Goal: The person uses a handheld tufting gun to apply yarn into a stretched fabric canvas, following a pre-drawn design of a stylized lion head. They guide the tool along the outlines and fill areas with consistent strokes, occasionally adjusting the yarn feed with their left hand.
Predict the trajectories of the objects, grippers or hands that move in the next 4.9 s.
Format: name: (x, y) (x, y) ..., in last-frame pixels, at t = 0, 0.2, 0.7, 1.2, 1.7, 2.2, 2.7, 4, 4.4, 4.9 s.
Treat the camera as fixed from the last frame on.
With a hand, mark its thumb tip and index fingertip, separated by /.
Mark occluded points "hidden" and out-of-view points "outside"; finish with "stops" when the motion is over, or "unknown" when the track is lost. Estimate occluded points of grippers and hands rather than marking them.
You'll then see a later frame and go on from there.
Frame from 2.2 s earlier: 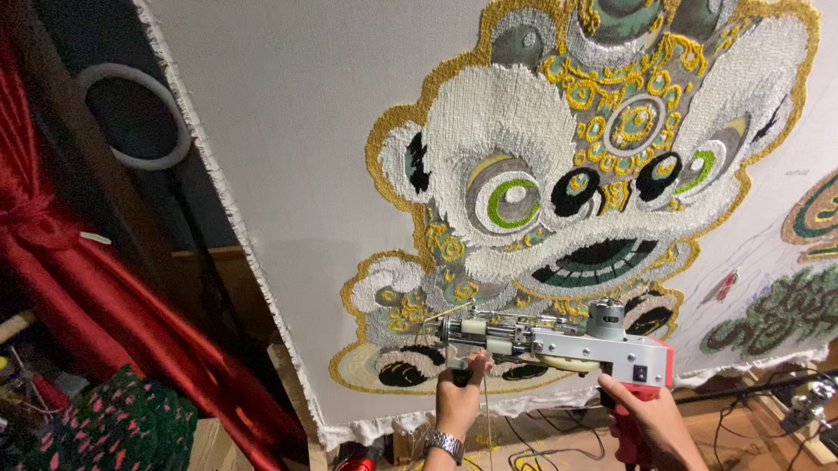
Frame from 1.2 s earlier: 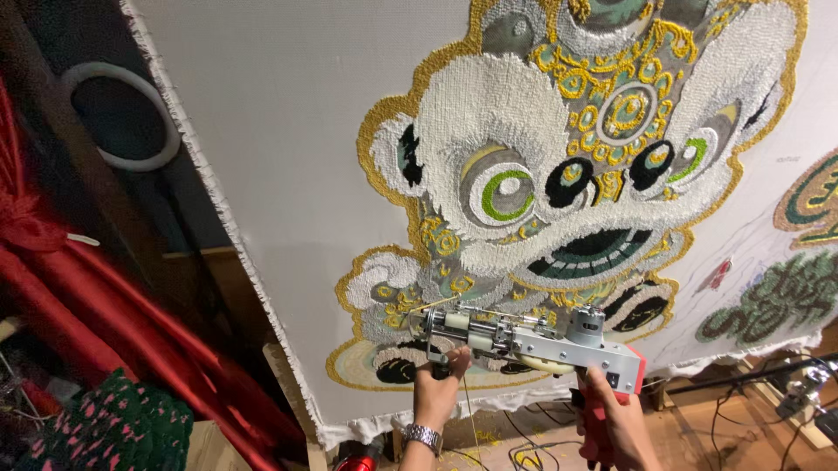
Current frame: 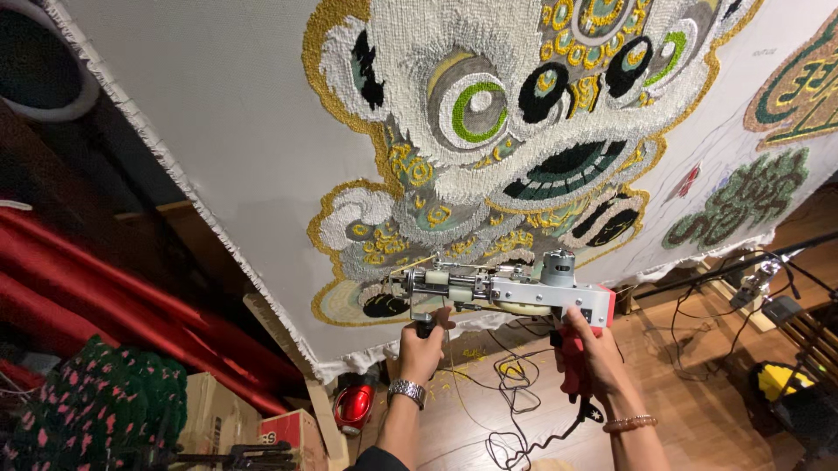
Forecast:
grey and red tufting gun: (526, 294) (524, 296) (558, 274) (552, 239) (533, 236) (530, 231) (540, 223) (506, 210) (501, 198) (505, 193)
yellow yarn strand: (453, 373) (452, 376) (480, 353) (480, 318) (468, 297) (464, 289) (464, 291) (454, 276) (453, 268) (442, 264)
left hand: (444, 318)/(450, 313) (444, 320)/(449, 316) (475, 295)/(473, 291) (474, 260)/(474, 255) (467, 240)/(469, 238) (468, 232)/(468, 230) (473, 238)/(469, 245) (451, 211)/(450, 216) (451, 202)/(447, 203) (450, 199)/(444, 200)
right hand: (572, 310)/(562, 330) (571, 315)/(561, 332) (597, 313)/(575, 324) (581, 285)/(569, 281) (551, 277)/(548, 267) (553, 269)/(556, 251) (558, 261)/(559, 254) (539, 239)/(536, 215) (532, 219)/(525, 193) (536, 212)/(527, 186)

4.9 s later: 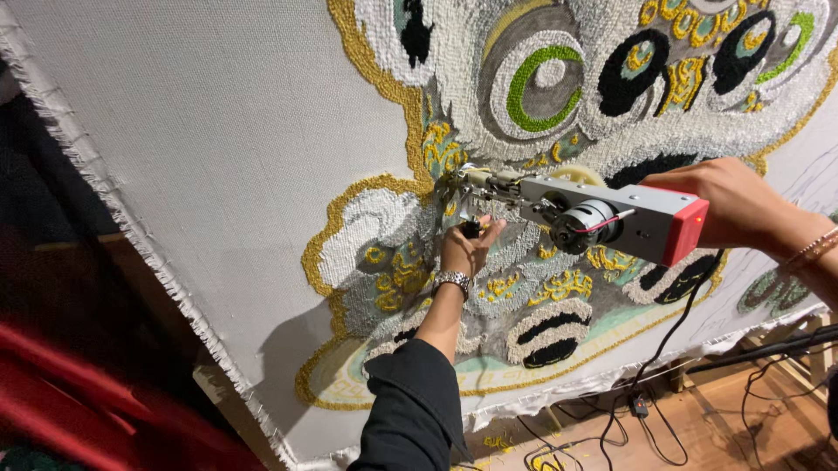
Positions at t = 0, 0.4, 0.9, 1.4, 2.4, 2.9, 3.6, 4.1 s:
grey and red tufting gun: (589, 209) (580, 205) (612, 215) (663, 212) (607, 213) (580, 211) (571, 198) (568, 193)
yellow yarn strand: (487, 314) (540, 295) (524, 327) (565, 345) (524, 331) (511, 319) (533, 304) (527, 299)
left hand: (500, 222)/(487, 227) (498, 223)/(484, 230) (517, 238)/(516, 239) (554, 249)/(551, 257) (525, 237)/(516, 240) (514, 222)/(492, 221) (451, 225)/(484, 210) (484, 245)/(473, 218)
right hand: (655, 230)/(637, 190) (643, 230)/(632, 195) (680, 250)/(668, 216) (720, 264)/(725, 231) (673, 254)/(673, 218) (660, 220)/(634, 180) (652, 208)/(627, 166) (641, 213)/(621, 175)

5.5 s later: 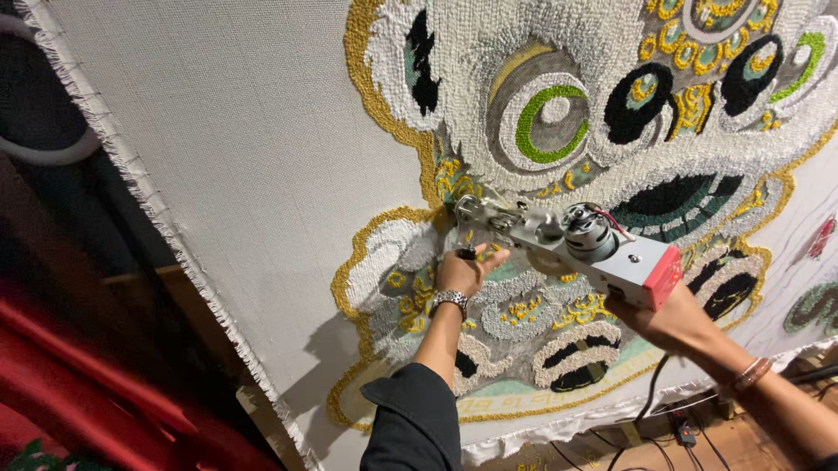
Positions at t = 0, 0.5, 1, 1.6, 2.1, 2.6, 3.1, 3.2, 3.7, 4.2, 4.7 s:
grey and red tufting gun: (570, 245) (571, 252) (578, 257) (666, 263) (753, 252) (636, 177) (565, 173) (564, 188) (557, 236) (602, 236) (697, 261)
yellow yarn strand: (557, 327) (561, 341) (561, 331) (612, 374) (680, 411) (692, 398) (821, 411) (572, 329) (538, 343) (534, 393) (540, 367)
left hand: (508, 254)/(485, 249) (508, 255)/(483, 254) (510, 256)/(483, 256) (575, 292)/(578, 304) (638, 305)/(643, 312) (534, 231)/(539, 235) (491, 227)/(491, 230) (492, 239)/(493, 244) (481, 275)/(484, 282) (496, 286)/(499, 289) (542, 293)/(528, 285)
right hand: (608, 300)/(610, 276) (599, 315)/(600, 322) (598, 317)/(592, 319) (744, 328)/(700, 312) outside/(780, 356) outside outside outside (714, 136)/(714, 144) (752, 286)/(676, 285) (738, 313)/(754, 330)

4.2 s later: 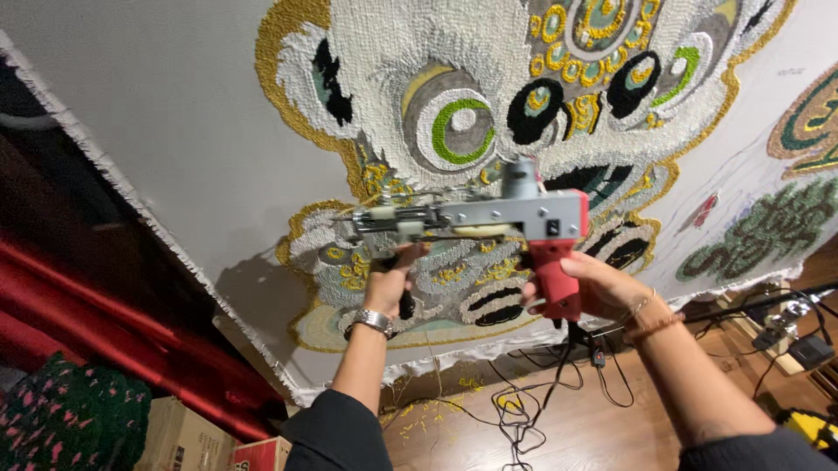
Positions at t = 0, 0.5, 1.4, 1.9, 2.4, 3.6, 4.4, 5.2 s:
grey and red tufting gun: (491, 215) (561, 236) (562, 238) (563, 241) (534, 244) (511, 243) (466, 243) (453, 245)
yellow yarn strand: (439, 327) (452, 308) (465, 309) (463, 317) (449, 323) (434, 320) (426, 307) (414, 302)
left hand: (415, 247)/(421, 249) (459, 252)/(453, 243) (411, 208)/(409, 211) (414, 212)/(409, 213) (466, 250)/(461, 243) (446, 245)/(447, 241) (431, 234)/(433, 236) (420, 230)/(410, 245)
right hand: (565, 262)/(530, 256) (578, 276)/(588, 288) (576, 278)/(588, 290) (574, 280)/(584, 292) (546, 284)/(553, 294) (511, 280)/(517, 292) (468, 280)/(483, 271) (466, 287)/(471, 265)

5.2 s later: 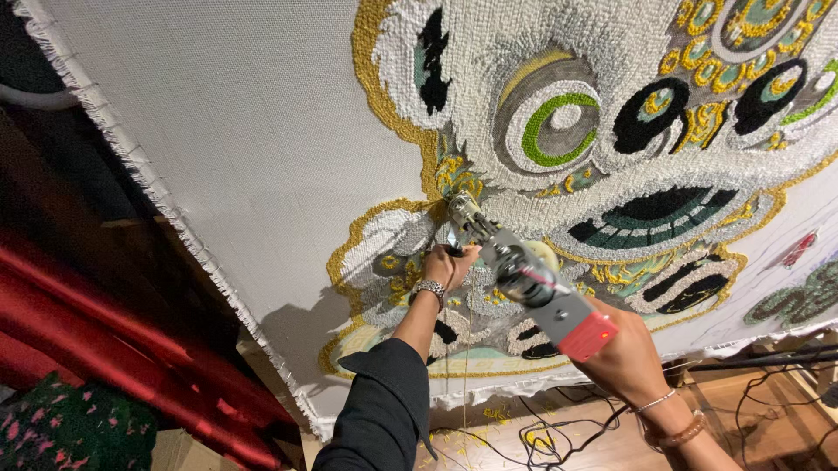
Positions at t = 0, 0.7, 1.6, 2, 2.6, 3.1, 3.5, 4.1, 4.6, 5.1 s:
grey and red tufting gun: (526, 275) (534, 266) (539, 262) (542, 267) (558, 270) (619, 302) (622, 304) (605, 288) (610, 291) (581, 267)
yellow yarn strand: (466, 334) (465, 329) (460, 321) (463, 326) (470, 325) (502, 358) (516, 369) (495, 355) (500, 353) (487, 343)
left hand: (476, 251)/(462, 268) (478, 242)/(459, 262) (479, 240)/(470, 244) (477, 240)/(470, 245) (487, 247)/(481, 242) (517, 276)/(517, 276) (532, 283)/(532, 285) (508, 275)/(507, 283) (510, 275)/(509, 279) (499, 259)/(497, 262)
right hand: (561, 334)/(566, 306) (541, 320)/(546, 307) (536, 318)/(545, 311) (534, 323)/(544, 348) (551, 319)/(552, 337) (639, 372)/(623, 374) (643, 379)/(622, 364) (616, 355)/(597, 348) (620, 357)/(596, 345) (593, 332)/(591, 342)

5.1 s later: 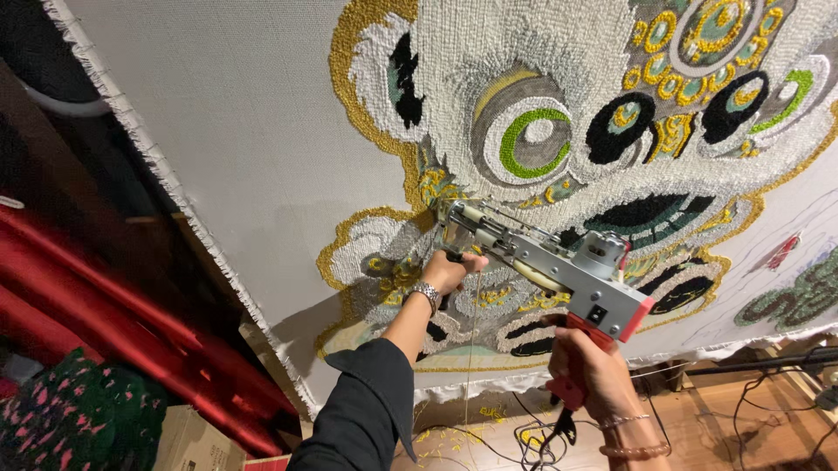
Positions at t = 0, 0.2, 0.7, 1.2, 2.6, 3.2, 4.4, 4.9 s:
grey and red tufting gun: (557, 268) (542, 262) (539, 261) (547, 257) (539, 257) (548, 257) (608, 295) (627, 308)
yellow yarn strand: (471, 340) (472, 328) (467, 332) (466, 332) (471, 326) (477, 333) (509, 358) (519, 372)
left hand: (483, 262)/(482, 264) (477, 249)/(472, 252) (487, 248)/(482, 254) (482, 246)/(481, 251) (464, 234)/(446, 254) (470, 235)/(449, 254) (517, 273)/(517, 275) (531, 285)/(532, 283)
right hand: (561, 328)/(561, 338) (538, 321)/(528, 310) (541, 323)/(534, 309) (554, 316)/(544, 308) (529, 313)/(523, 312) (542, 317)/(530, 313) (617, 374)/(590, 353) (637, 388)/(609, 365)

